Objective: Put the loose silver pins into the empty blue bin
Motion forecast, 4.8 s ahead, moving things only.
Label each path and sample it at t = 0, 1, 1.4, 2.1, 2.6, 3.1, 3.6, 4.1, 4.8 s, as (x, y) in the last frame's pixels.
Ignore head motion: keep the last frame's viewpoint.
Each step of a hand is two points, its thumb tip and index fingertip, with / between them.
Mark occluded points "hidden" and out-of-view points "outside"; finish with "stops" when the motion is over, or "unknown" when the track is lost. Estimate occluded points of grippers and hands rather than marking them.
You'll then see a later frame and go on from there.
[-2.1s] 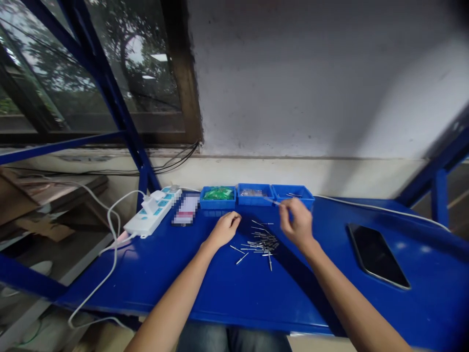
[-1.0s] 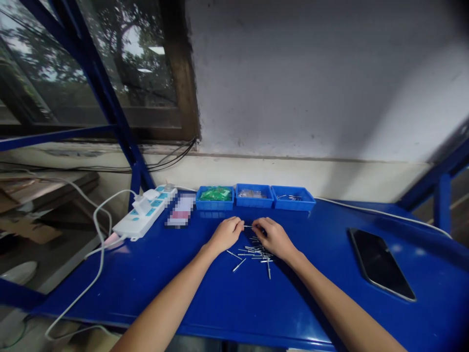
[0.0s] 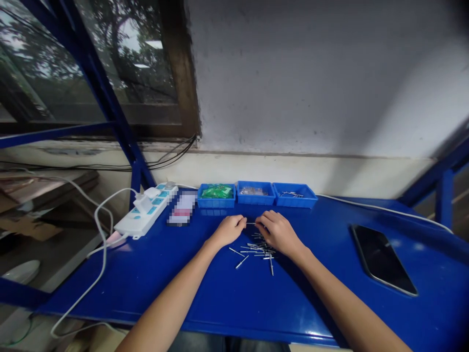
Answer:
silver pin: hidden (253, 223) (329, 199) hidden hidden hidden hidden hidden hidden
silver pin: hidden hidden hidden hidden hidden hidden (252, 224) (388, 202) hidden
left hand: (246, 218)/(246, 228) (247, 219)/(248, 230) (253, 235)/(255, 233) (246, 220)/(250, 221) (255, 227)/(253, 230) (253, 228)/(254, 232) (250, 216)/(248, 231) (258, 237)/(257, 234) (248, 218)/(249, 222)
right hand: (257, 223)/(256, 225) (259, 225)/(258, 225) (342, 204)/(328, 203) (256, 226)/(253, 225) (294, 207)/(289, 209) (288, 207)/(291, 204) (257, 226)/(257, 228) (385, 207)/(367, 199) (257, 227)/(255, 226)

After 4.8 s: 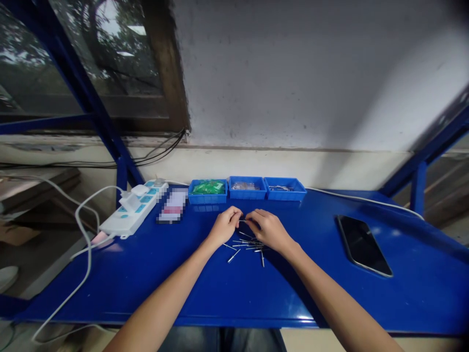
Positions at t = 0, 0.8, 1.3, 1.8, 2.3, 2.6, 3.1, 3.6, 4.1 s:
silver pin: (243, 220) (276, 196) hidden hidden hidden hidden hidden hidden hidden
silver pin: hidden hidden hidden hidden hidden (250, 217) (348, 195) hidden hidden
left hand: (239, 213)/(241, 217) (246, 212)/(246, 218) (252, 214)/(252, 217) (244, 211)/(247, 217) (257, 225)/(258, 229) (244, 213)/(245, 223) (254, 229)/(254, 227) (243, 217)/(247, 218) (247, 218)/(249, 219)
right hand: (248, 221)/(246, 221) (285, 200)/(281, 205) (270, 208)/(269, 205) (264, 211)/(263, 216) (286, 196)/(287, 196) (255, 219)/(253, 216) (359, 203)/(345, 200) (261, 213)/(260, 208) (279, 204)/(275, 209)

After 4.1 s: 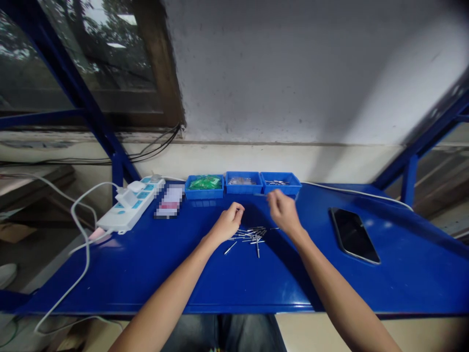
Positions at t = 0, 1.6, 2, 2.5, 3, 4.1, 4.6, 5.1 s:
silver pin: hidden hidden hidden hidden hidden (238, 214) (326, 175) hidden
left hand: (242, 213)/(245, 214) (233, 229)/(232, 226) (230, 215)/(231, 218) (233, 219)/(233, 222) (238, 213)/(235, 220) (235, 209)/(234, 220) (238, 228)/(238, 227) (236, 211)/(241, 211)
right hand: (273, 198)/(269, 203) (332, 182)/(320, 177) (244, 215)/(245, 210) (241, 220)/(239, 216) (246, 215)/(243, 216) (244, 216)/(243, 219) (327, 182)/(325, 178) (245, 216)/(244, 215)

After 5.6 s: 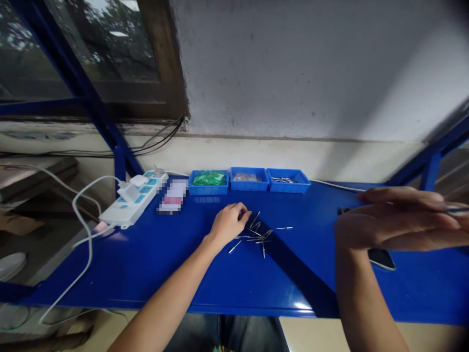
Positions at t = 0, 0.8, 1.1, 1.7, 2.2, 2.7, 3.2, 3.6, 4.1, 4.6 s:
silver pin: hidden (247, 212) (265, 190) hidden hidden hidden hidden hidden hidden hidden
silver pin: hidden hidden hidden hidden hidden hidden hidden (251, 211) (251, 214) (370, 172)
left hand: (250, 214)/(247, 216) (243, 207)/(245, 211) (246, 208)/(247, 207) (247, 225)/(245, 226) (244, 215)/(243, 222) (245, 205)/(243, 217) (249, 219)/(251, 221) (247, 208)/(249, 204) (248, 206)/(250, 203) (257, 225)/(252, 222)

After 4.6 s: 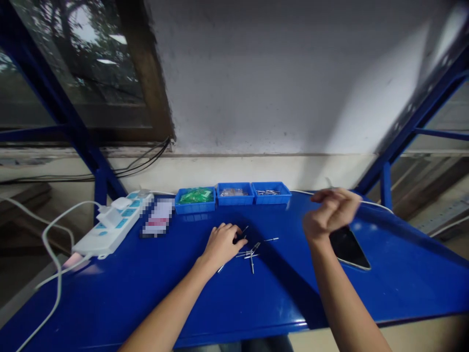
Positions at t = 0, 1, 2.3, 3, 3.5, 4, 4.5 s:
silver pin: hidden (241, 228) (246, 215) (234, 228) (294, 181) hidden hidden
left hand: (244, 239)/(240, 236) (235, 224)/(239, 220) (260, 232)/(266, 230) (230, 221)/(230, 234) (232, 250)/(228, 248) (229, 225)/(231, 229) (229, 221)/(230, 226)
right hand: (329, 196)/(319, 193) (242, 230)/(240, 229) (250, 217)/(256, 227) (239, 230)/(239, 229) (291, 190)/(286, 190) (237, 227)/(234, 226) (238, 223)/(237, 227)

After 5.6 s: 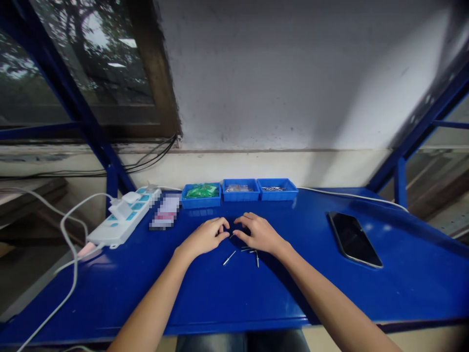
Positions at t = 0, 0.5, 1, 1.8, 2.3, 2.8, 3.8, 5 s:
silver pin: hidden (234, 232) (242, 213) (261, 196) hidden hidden hidden hidden
right hand: (236, 232)/(234, 224) (239, 232)/(240, 234) (249, 214)/(247, 211) (268, 199)/(264, 201) (269, 197)/(271, 190) (252, 212)/(250, 214) (246, 226)/(243, 221) (245, 220)/(244, 226)

